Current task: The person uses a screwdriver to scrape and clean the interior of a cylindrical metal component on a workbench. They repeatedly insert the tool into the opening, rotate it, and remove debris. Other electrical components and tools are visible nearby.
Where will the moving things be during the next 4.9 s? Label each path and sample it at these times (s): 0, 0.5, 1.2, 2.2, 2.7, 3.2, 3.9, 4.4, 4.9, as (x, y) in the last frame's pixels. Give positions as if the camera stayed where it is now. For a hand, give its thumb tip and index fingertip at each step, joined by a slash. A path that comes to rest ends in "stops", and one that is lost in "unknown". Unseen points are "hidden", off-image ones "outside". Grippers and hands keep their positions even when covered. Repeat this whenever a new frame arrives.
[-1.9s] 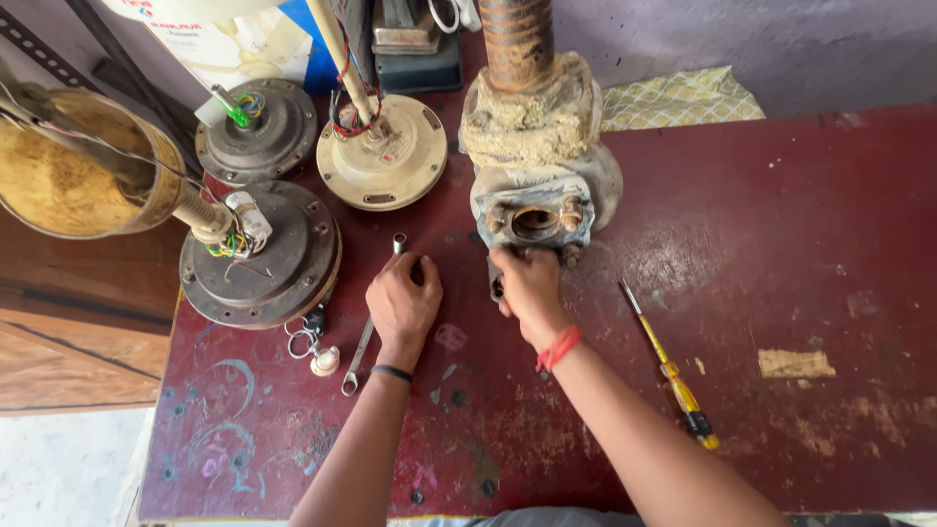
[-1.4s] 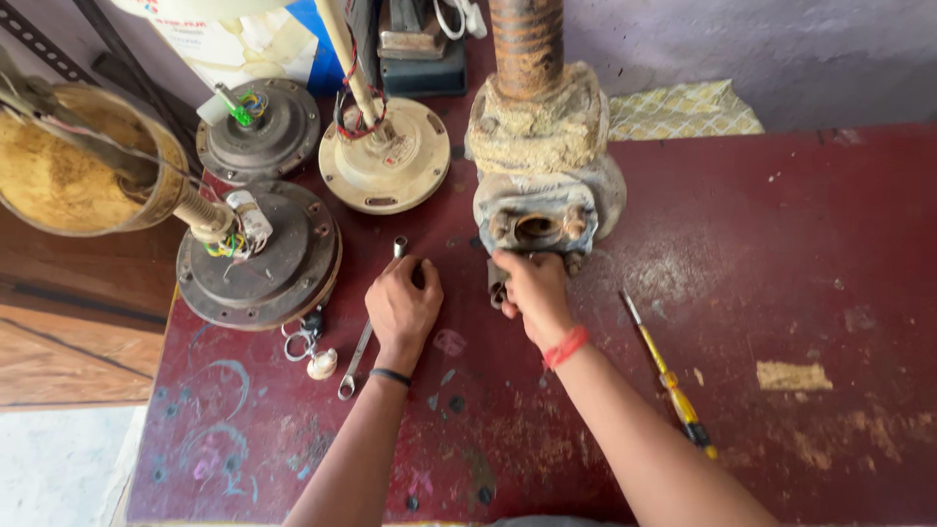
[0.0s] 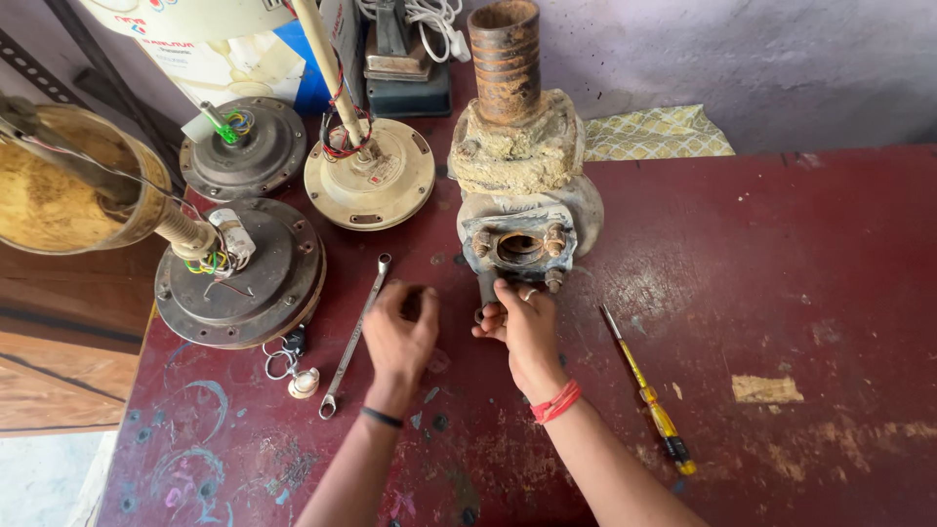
curled piece of sandpaper: (488, 287) (475, 296) (480, 305) (479, 293) (480, 296) (482, 306) (480, 299) (489, 301) (503, 309)
left hand: (427, 287)/(422, 288) (469, 275)/(480, 284) (471, 274)/(477, 279) (472, 277)/(470, 297) (472, 277)/(470, 286) (475, 269)/(475, 279) (471, 275)/(468, 287) (483, 280)/(477, 295) (488, 289)/(480, 312)
right hand: (497, 281)/(493, 295) (484, 291)/(480, 291) (486, 281)/(486, 285) (492, 288)/(493, 292) (491, 284)/(493, 289) (488, 279)/(489, 281) (489, 286)/(494, 291) (538, 349)/(545, 357) (684, 412)/(687, 385)

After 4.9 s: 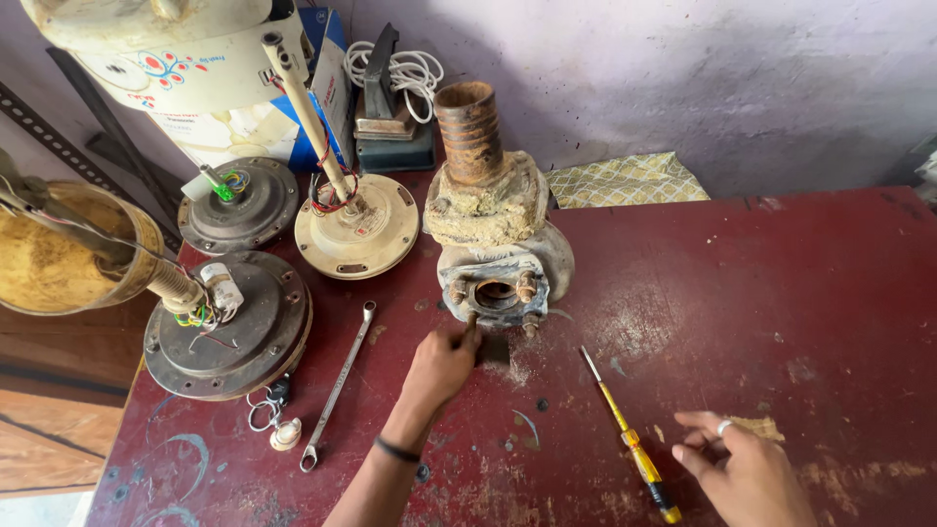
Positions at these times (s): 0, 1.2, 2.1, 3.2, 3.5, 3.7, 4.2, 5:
yellow-handled screwdriver: (631, 438) (575, 431) (638, 332) (576, 324) (563, 348) (547, 389) (518, 412) (546, 372)
curled piece of sandpaper: (493, 347) (380, 395) stops
left hand: (478, 328)/(472, 350) (375, 297)/(385, 295) (444, 301)/(399, 284) (463, 297)/(421, 266) (464, 301)/(421, 268) (463, 302)/(418, 270) (467, 305)/(423, 270) (468, 303)/(427, 268)
right hand: (677, 449)/(679, 421) (616, 398)/(595, 381) (584, 302)/(588, 297) (521, 316)/(529, 316) (511, 325)/(522, 328) (494, 341)/(501, 341) (484, 364)/(483, 351) (503, 353)/(518, 353)

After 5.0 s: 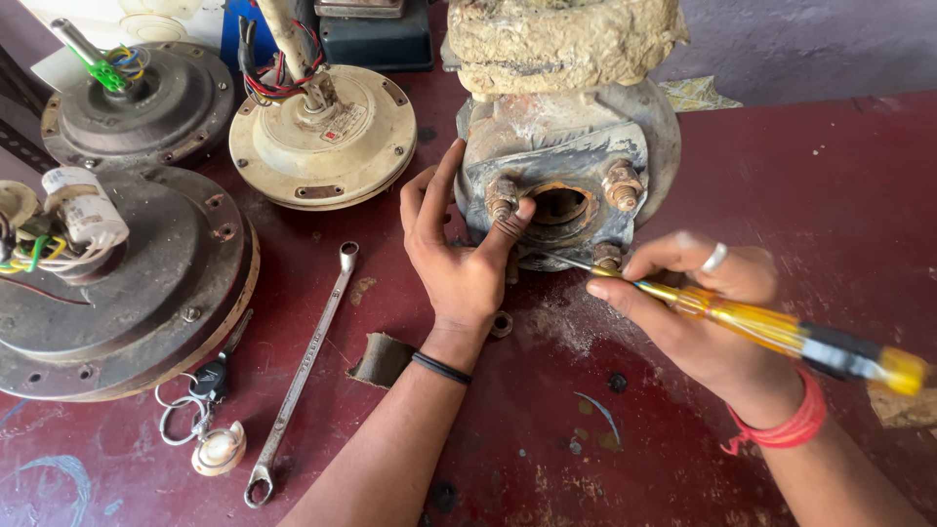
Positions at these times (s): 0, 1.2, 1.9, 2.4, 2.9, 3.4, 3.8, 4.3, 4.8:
yellow-handled screwdriver: (700, 303) (682, 294) (691, 291) (686, 289) (672, 306) (686, 307) (677, 306) (672, 306) (683, 305)
left hand: (531, 203)/(461, 141) (533, 200)/(461, 138) (532, 202)/(461, 141) (534, 203)/(461, 142) (534, 203)/(461, 142) (534, 203)/(461, 142) (532, 203)/(461, 142) (421, 202)/(442, 167) (415, 205)/(440, 172)
right hand: (602, 281)/(631, 277) (615, 274)/(614, 264) (627, 276)/(625, 267) (634, 270)/(626, 268) (611, 281)/(611, 282) (622, 279)/(625, 281) (623, 280)/(620, 279) (622, 281)/(618, 277) (628, 281)/(629, 284)

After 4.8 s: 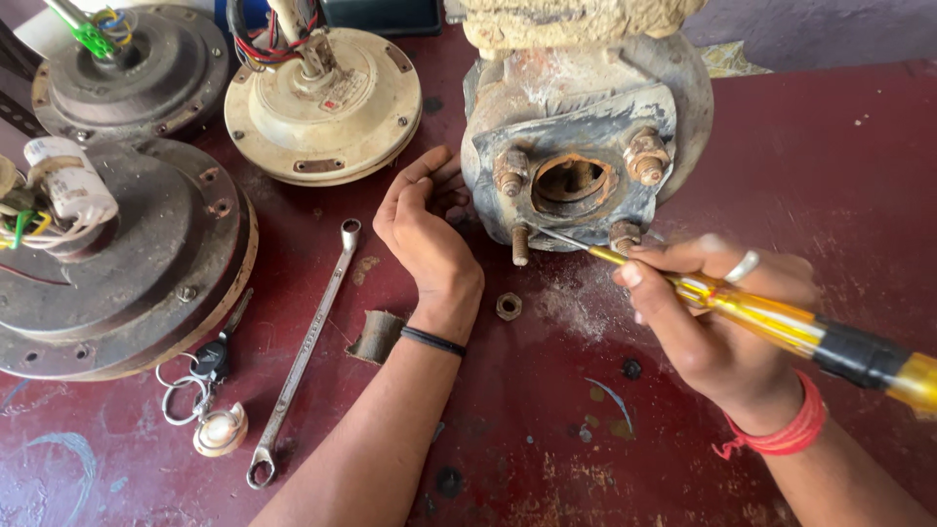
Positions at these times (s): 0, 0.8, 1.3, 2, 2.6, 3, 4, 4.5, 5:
yellow-handled screwdriver: (706, 291) (768, 261) (780, 262) (699, 285) (701, 293) (713, 294) (673, 300) (687, 313) (678, 251)
left hand: (419, 181)/(445, 146) (422, 178)/(447, 147) (430, 170)/(452, 147) (433, 168)/(451, 145) (447, 171)/(454, 149) stops
right hand: (646, 264)/(647, 267) (686, 242)/(682, 245) (695, 246)/(688, 251) (644, 266)/(642, 261) (633, 271)/(631, 266) (647, 265)/(648, 265) (630, 271)/(627, 266) (623, 273)/(629, 260) (608, 221)/(611, 219)

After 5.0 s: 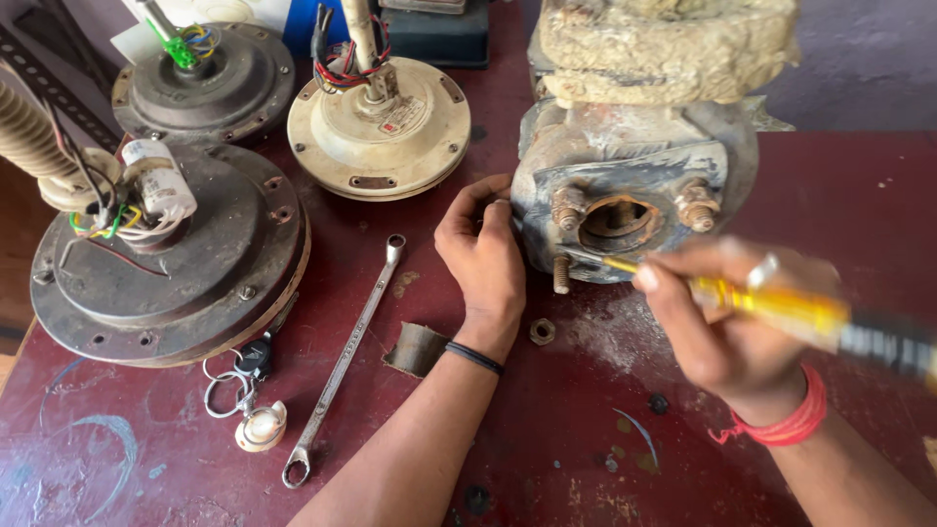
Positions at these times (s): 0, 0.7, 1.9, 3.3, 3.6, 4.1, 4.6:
yellow-handled screwdriver: (720, 293) (691, 318) (694, 316) (701, 310) (703, 298) (714, 291) (663, 311)
right hand: (654, 258)/(656, 257) (635, 282)/(642, 278) (632, 281)/(646, 274) (632, 259)/(646, 254) (648, 274)/(662, 270) (654, 261)/(658, 256) (621, 290)/(628, 285)

